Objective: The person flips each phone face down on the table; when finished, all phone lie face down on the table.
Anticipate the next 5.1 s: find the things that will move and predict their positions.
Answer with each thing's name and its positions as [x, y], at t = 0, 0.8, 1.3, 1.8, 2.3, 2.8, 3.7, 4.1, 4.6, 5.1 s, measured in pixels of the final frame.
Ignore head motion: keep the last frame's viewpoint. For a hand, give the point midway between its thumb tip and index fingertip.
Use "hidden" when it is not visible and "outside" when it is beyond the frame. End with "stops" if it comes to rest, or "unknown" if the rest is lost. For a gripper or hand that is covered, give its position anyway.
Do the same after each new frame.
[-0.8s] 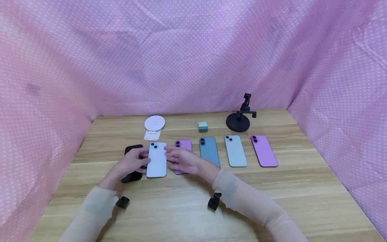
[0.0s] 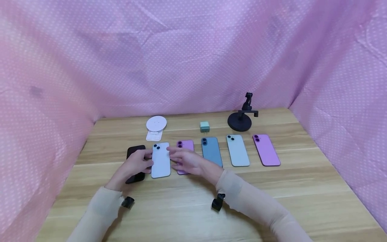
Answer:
black smartphone: [135, 163] [135, 163] [135, 164] [135, 164] [137, 164] [137, 162] [128, 164] stops
left hand: [151, 159] [126, 157] [127, 158] [127, 158] [131, 158] [134, 153] [121, 154] [120, 158] stops
right hand: [166, 153] [146, 152] [140, 156] [141, 156] [145, 153] [140, 154] [136, 159] [136, 158] stops

